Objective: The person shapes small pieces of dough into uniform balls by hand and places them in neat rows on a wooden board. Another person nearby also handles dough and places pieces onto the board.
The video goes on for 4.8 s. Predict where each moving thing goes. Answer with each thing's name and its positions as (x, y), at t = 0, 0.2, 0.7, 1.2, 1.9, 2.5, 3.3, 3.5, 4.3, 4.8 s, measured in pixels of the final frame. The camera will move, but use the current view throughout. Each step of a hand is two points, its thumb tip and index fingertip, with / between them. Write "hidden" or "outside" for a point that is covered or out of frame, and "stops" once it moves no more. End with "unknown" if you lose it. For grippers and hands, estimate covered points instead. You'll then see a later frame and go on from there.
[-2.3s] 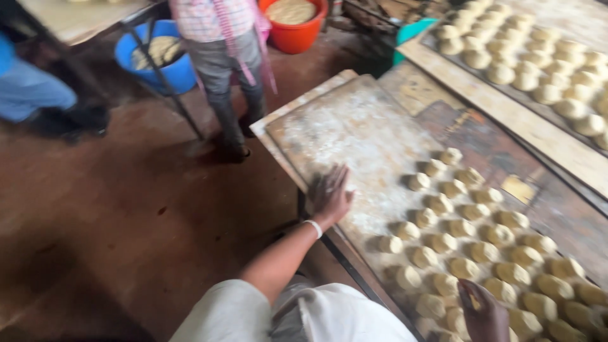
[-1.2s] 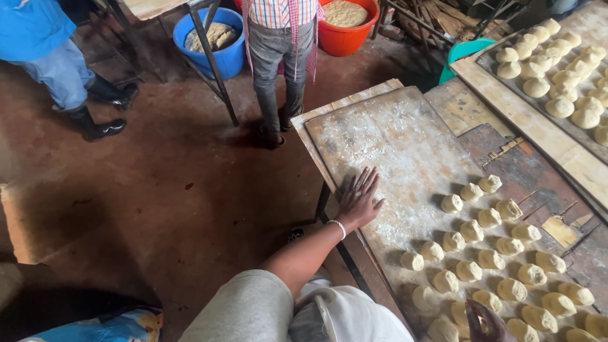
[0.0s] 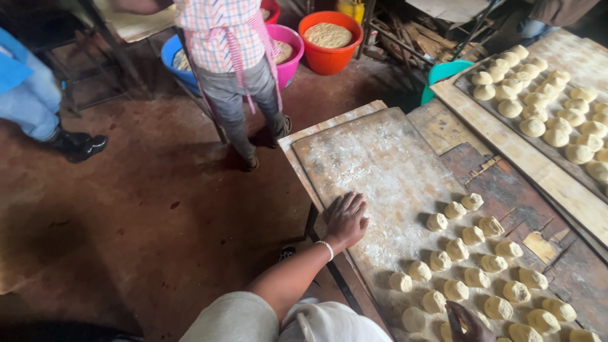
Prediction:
small dough piece: hidden hidden hidden hidden hidden hidden hidden hidden (398, 264) (431, 267)
left hand: (368, 219)/(365, 202) (368, 219)/(365, 203) (367, 221)/(364, 206) (367, 225)/(364, 208) (335, 182)/(340, 175) (389, 208)/(410, 191) (380, 222)/(412, 213) (384, 224)/(410, 224) (381, 231)/(401, 229) (387, 224)/(395, 222)
right hand: (448, 308)/(450, 300) (445, 308)/(446, 300) (443, 298)/(445, 290) (480, 337)/(484, 329) (406, 198)/(432, 192) (397, 225)/(418, 220) (390, 236)/(409, 235) (394, 249)/(409, 250) (391, 253)/(410, 244) (423, 255)/(442, 250)

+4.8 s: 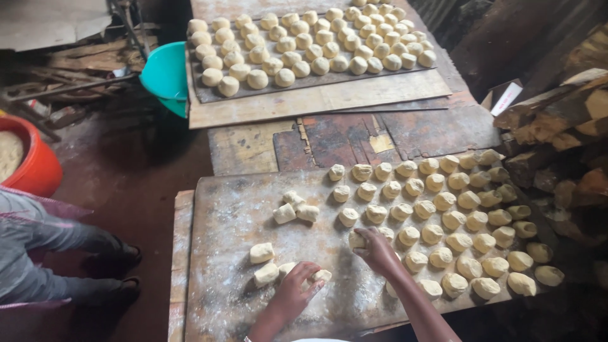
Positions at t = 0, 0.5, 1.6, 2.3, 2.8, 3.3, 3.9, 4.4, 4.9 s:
small dough piece: (321, 276) (318, 279) (364, 269) (364, 275) (365, 271) stops
small dough piece: (287, 270) (287, 270) (287, 270) (287, 278) (356, 314) (371, 311) (372, 314) (369, 306) (366, 298)
small dough piece: (266, 275) (266, 275) (266, 275) (266, 275) (266, 275) (266, 275) (272, 281) (332, 295) (333, 192)
left hand: (323, 284)/(321, 269) (316, 289)/(315, 273) (298, 286)/(305, 277) (285, 293)/(298, 279) outside/(348, 308) (361, 324)/(362, 308) (288, 293)/(282, 281) (323, 303)/(323, 290) (312, 232)/(311, 203)
right hand: (354, 251)/(355, 230) (357, 247)/(347, 232) (364, 282)/(364, 264) (369, 293)/(368, 271) (354, 324)/(354, 313) (380, 327)/(372, 305) (381, 329)/(372, 307) (343, 324)/(337, 290) (331, 197)/(330, 184)

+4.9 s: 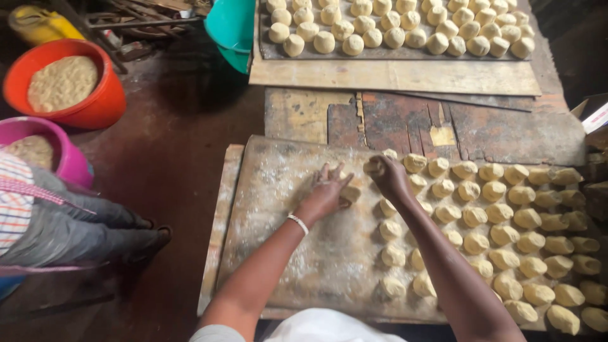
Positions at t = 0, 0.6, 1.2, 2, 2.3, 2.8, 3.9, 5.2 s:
small dough piece: (374, 167) (364, 152) stops
small dough piece: (350, 194) (331, 195) (328, 194) (363, 171) (361, 174) (359, 169) stops
small dough piece: hidden hidden hidden (312, 192) (310, 192) (299, 193) (358, 192) (367, 188)
small dough piece: (334, 174) (334, 174) (334, 174) (334, 174) (334, 174) (334, 174) (334, 174) (289, 189)
left hand: (346, 203)/(350, 175) (321, 199)/(325, 184) (313, 201)/(320, 182) (312, 200)/(314, 180) (313, 198)/(307, 176) (300, 202)/(289, 181) (340, 203)/(341, 191) (289, 199)/(286, 184)
right hand: (372, 172)/(373, 158) (365, 155)/(359, 139) (336, 204)/(331, 187) (371, 168)/(358, 160) (361, 172)/(356, 163) (307, 198)/(293, 180) (354, 200)/(360, 183) (362, 189)/(357, 180)

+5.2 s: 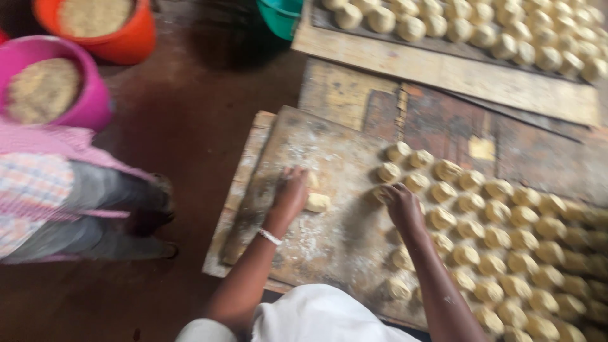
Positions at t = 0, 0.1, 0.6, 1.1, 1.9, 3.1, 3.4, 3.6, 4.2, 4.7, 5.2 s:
small dough piece: (308, 180) (311, 182) (354, 208) (376, 215) (376, 222) (373, 233) stops
small dough piece: (317, 202) (317, 202) (317, 202) (317, 202) (318, 209) (380, 260) (376, 259) (375, 260) (362, 252) stops
left hand: (307, 191)/(306, 174) (308, 184)/(311, 170) (347, 211)/(350, 207) (350, 235)/(354, 232) (314, 217)/(318, 199) (349, 266)/(353, 259) (356, 265)/(358, 256) (368, 261)/(374, 251) (340, 262)/(342, 253) (307, 262)/(295, 240) (313, 266)/(294, 240)
right hand: (384, 197)/(381, 187) (382, 201)/(379, 188) (347, 229)/(358, 201) (376, 225)/(378, 206) (377, 226)/(369, 211) (374, 266)/(377, 246) (372, 266)/(375, 244) (372, 264)/(376, 247) (458, 297)/(461, 287) (395, 315)/(393, 302) (332, 307)/(337, 286)

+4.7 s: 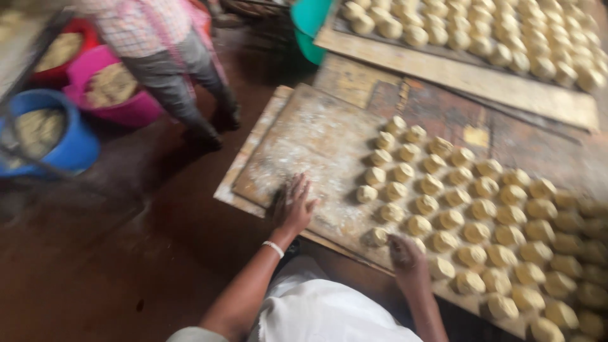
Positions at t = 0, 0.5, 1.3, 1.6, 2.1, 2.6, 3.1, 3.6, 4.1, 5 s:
bunch of cut dough pieces: hidden hidden hidden hidden hidden hidden hidden (7, 95) (7, 95) (297, 137)
left hand: (317, 200)/(309, 180) (322, 201)/(308, 174) (313, 200)/(310, 186) (313, 197)/(311, 183) (312, 197)/(310, 182) (313, 197)/(311, 182) (312, 196)/(311, 182) (310, 198)/(309, 184) (304, 197)/(304, 183) (308, 145)/(311, 128)
right hand: (391, 249)/(389, 236) (334, 238)/(341, 219) (336, 238)/(336, 223) (337, 234)/(338, 219) (338, 234)/(337, 218) (339, 234)/(338, 219) (337, 234)/(336, 220) (337, 234)/(336, 221) (324, 189)/(337, 173) (313, 171)/(330, 163)

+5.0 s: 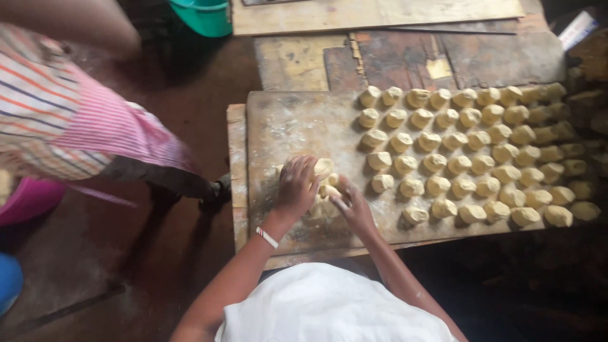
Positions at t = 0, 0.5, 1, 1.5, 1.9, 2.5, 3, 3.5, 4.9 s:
bunch of cut dough pieces: (313, 181) (319, 189) (321, 191) (308, 186) stops
small dough piece: hidden hidden hidden (386, 211) (379, 207) (371, 209) (379, 203) (388, 198) (388, 198)
small dough piece: hidden hidden hidden (322, 178) (322, 178) (328, 176) (332, 178) (352, 171) (378, 232)
left hand: (319, 177)/(314, 159) (316, 168)/(316, 159) (328, 177)/(325, 162) (344, 211)/(347, 202) (344, 196)/(347, 189) (335, 187)/(336, 178) (324, 185)/(326, 176) (313, 193)/(315, 183) (343, 217)/(347, 213)
right hand: (330, 196)/(338, 177) (338, 202)/(344, 189) (344, 200)/(356, 174) (384, 218)/(391, 205) (390, 218)/(384, 201) (392, 220)/(382, 205) (351, 201)/(353, 180) (345, 177)/(349, 159) (378, 237)/(374, 218)

